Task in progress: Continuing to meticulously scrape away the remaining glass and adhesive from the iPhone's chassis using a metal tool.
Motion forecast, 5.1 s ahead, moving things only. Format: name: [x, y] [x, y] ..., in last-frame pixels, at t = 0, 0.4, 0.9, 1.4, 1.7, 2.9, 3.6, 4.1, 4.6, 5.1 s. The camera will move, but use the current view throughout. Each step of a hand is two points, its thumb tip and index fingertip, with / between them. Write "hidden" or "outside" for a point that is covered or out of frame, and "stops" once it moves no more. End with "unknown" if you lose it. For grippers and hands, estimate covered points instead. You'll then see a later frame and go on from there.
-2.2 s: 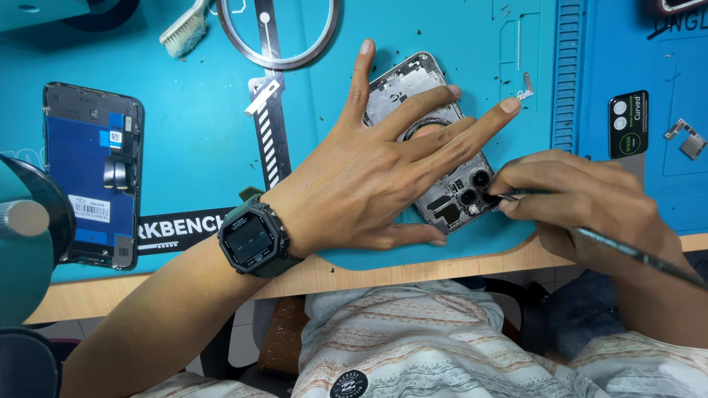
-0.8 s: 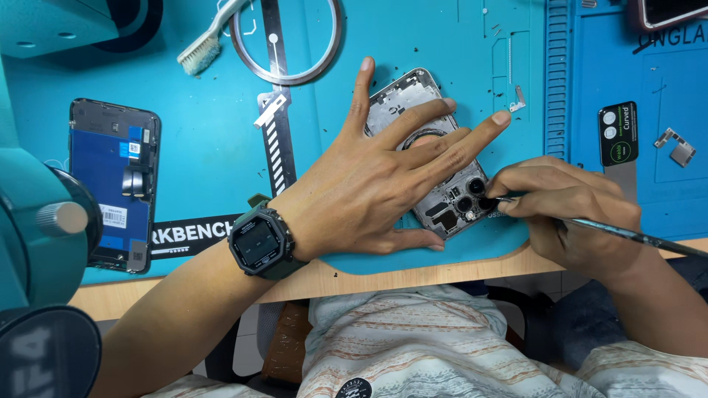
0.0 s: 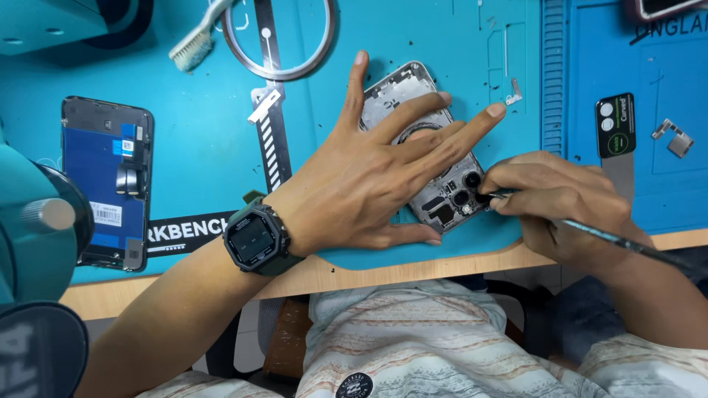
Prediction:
long metal scraping tool: [611, 238] [610, 209] [621, 186] [621, 176] [622, 137] [630, 149] [649, 109] [665, 113] [645, 112] [601, 274]
iPhone chassis with exposed back: [423, 148] [425, 150] [426, 149] [426, 151] [429, 149] [429, 150] [435, 154] [439, 160] [430, 156] [429, 152]
left hand: [450, 247]/[492, 120] [448, 251]/[493, 119] [443, 252]/[493, 119] [448, 252]/[491, 117] [447, 254]/[495, 117] [449, 253]/[495, 118] [456, 255]/[503, 119] [453, 255]/[507, 121] [449, 256]/[502, 122] [443, 254]/[498, 125]
right hand: [511, 202]/[505, 205] [512, 197]/[505, 200] [520, 194]/[513, 193] [521, 184]/[528, 175] [519, 164]/[532, 153] [513, 156]/[532, 160] [515, 150]/[532, 145] [518, 152]/[538, 148] [517, 149]/[536, 144] [521, 209]/[540, 213]

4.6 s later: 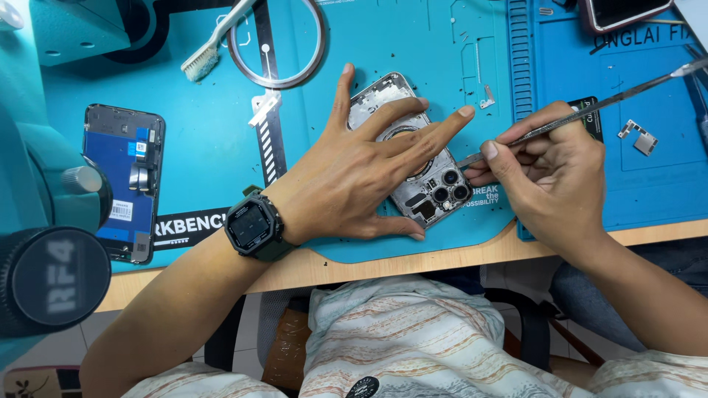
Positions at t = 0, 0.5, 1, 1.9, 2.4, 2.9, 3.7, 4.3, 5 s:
long metal scraping tool: [592, 107] [564, 255] [516, 262] [493, 266] [476, 251] [469, 240] [440, 214] [626, 244] [585, 256]
left hand: [430, 246]/[464, 117] [425, 246]/[462, 119] [423, 243]/[434, 131] [418, 241]/[423, 150] [423, 241]/[425, 153] [423, 239]/[429, 143] [427, 239]/[430, 90] [432, 243]/[449, 112] [408, 116]/[399, 100]
right hand: [486, 144]/[502, 139] [492, 200]/[509, 202] [463, 184]/[471, 189] [457, 186]/[457, 188] [452, 179]/[450, 185] [459, 174]/[444, 181] [429, 150]/[433, 171] [567, 154]/[587, 155] [541, 177]/[559, 182]

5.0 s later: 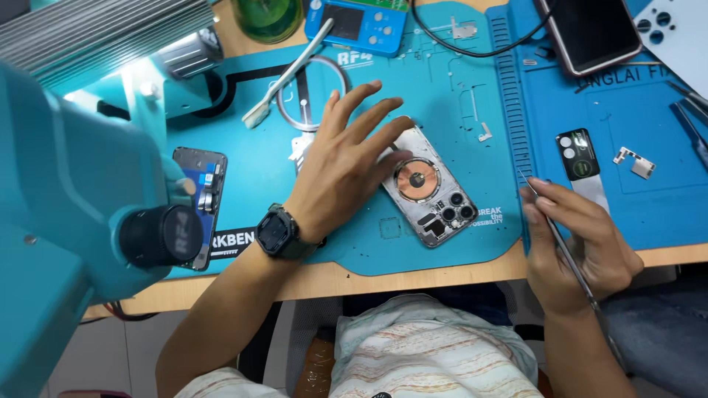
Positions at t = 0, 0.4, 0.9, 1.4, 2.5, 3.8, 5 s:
long metal scraping tool: [572, 265] [570, 268] [565, 268] [569, 273] [575, 265] [584, 258] [611, 259]
left hand: [408, 152]/[400, 140] [381, 133]/[384, 101] [413, 124]/[404, 122] [401, 108]/[395, 118] [396, 121]/[391, 131] [308, 209]/[311, 199] [388, 180]/[454, 164]
right hand: [527, 198]/[541, 201] [525, 196]/[539, 201] [514, 193]/[533, 200] [516, 200]/[535, 206] [518, 197]/[536, 203] [529, 201]/[548, 197] [555, 199]/[590, 199]

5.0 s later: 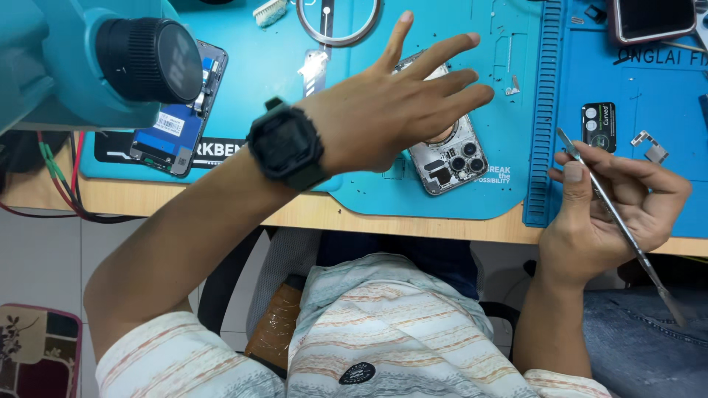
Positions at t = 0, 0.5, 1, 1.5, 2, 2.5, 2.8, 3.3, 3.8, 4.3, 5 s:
long metal scraping tool: [619, 223] [639, 188] [606, 153] [595, 178] [592, 151] [595, 153] [591, 170] [591, 162] [593, 156] [591, 148] [590, 145]
iPhone chassis with exposed back: [436, 124] [436, 124] [435, 118] [431, 111] stops
left hand: [403, 112]/[483, 100] [427, 109]/[437, 125] [418, 177]/[477, 130] [436, 171]/[481, 115] [430, 173]/[481, 113] [440, 178]/[469, 168] [445, 176]/[470, 164] [447, 177]/[467, 167] [448, 177]/[466, 167] [446, 179]/[470, 166] [447, 178]/[471, 163]
right hand: [578, 156]/[615, 160] [586, 156]/[620, 161] [515, 150]/[526, 152] [500, 153]/[513, 159] [508, 148]/[520, 155] [501, 150]/[515, 157] [503, 153]/[516, 159] stops

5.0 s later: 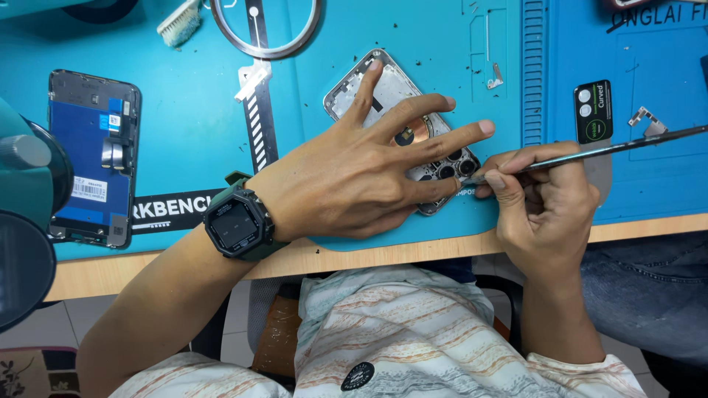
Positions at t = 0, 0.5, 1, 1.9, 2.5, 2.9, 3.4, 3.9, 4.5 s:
long metal scraping tool: [592, 153] [590, 142] [592, 113] [596, 128] [595, 120] [619, 151] [498, 255] [476, 239] [461, 211]
left hand: [433, 206]/[458, 184] [431, 205]/[457, 186] [431, 209]/[459, 187] [430, 208]/[460, 187] [433, 207]/[461, 188] [432, 210]/[454, 190] [436, 210]/[447, 190] [435, 208]/[457, 187] [434, 211]/[447, 194]
right hand: [492, 165]/[512, 168] [497, 160]/[514, 161] [492, 159]/[504, 155] [499, 165]/[517, 162] [490, 164]/[504, 162] [535, 163]/[555, 161] [479, 191]/[474, 178] [470, 189]/[470, 185] [478, 181]/[475, 185]

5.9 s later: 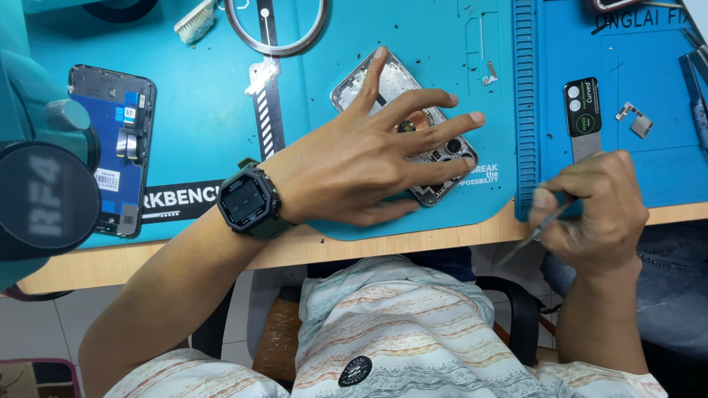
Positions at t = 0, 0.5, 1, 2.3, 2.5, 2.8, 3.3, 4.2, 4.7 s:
long metal scraping tool: [548, 221] [683, 239] [662, 249] [576, 241] [575, 235] [583, 230] [560, 248] [576, 236] [582, 205]
iPhone chassis with exposed back: [404, 128] [414, 136] [410, 143] stops
left hand: [427, 194]/[466, 169] [423, 192]/[481, 103] [399, 86]/[462, 92] [422, 196]/[467, 96] [418, 200]/[464, 101] [423, 188]/[450, 138] [426, 187]/[442, 146] [429, 184]/[447, 146] [427, 187]/[449, 147]
right hand: [537, 190]/[551, 188] [677, 219]/[612, 181] [644, 198]/[621, 156] [474, 186]/[497, 186] [471, 181]/[495, 177] [476, 186]/[502, 179] [472, 191]/[496, 187] [478, 191]/[501, 186] [479, 167]/[497, 167]

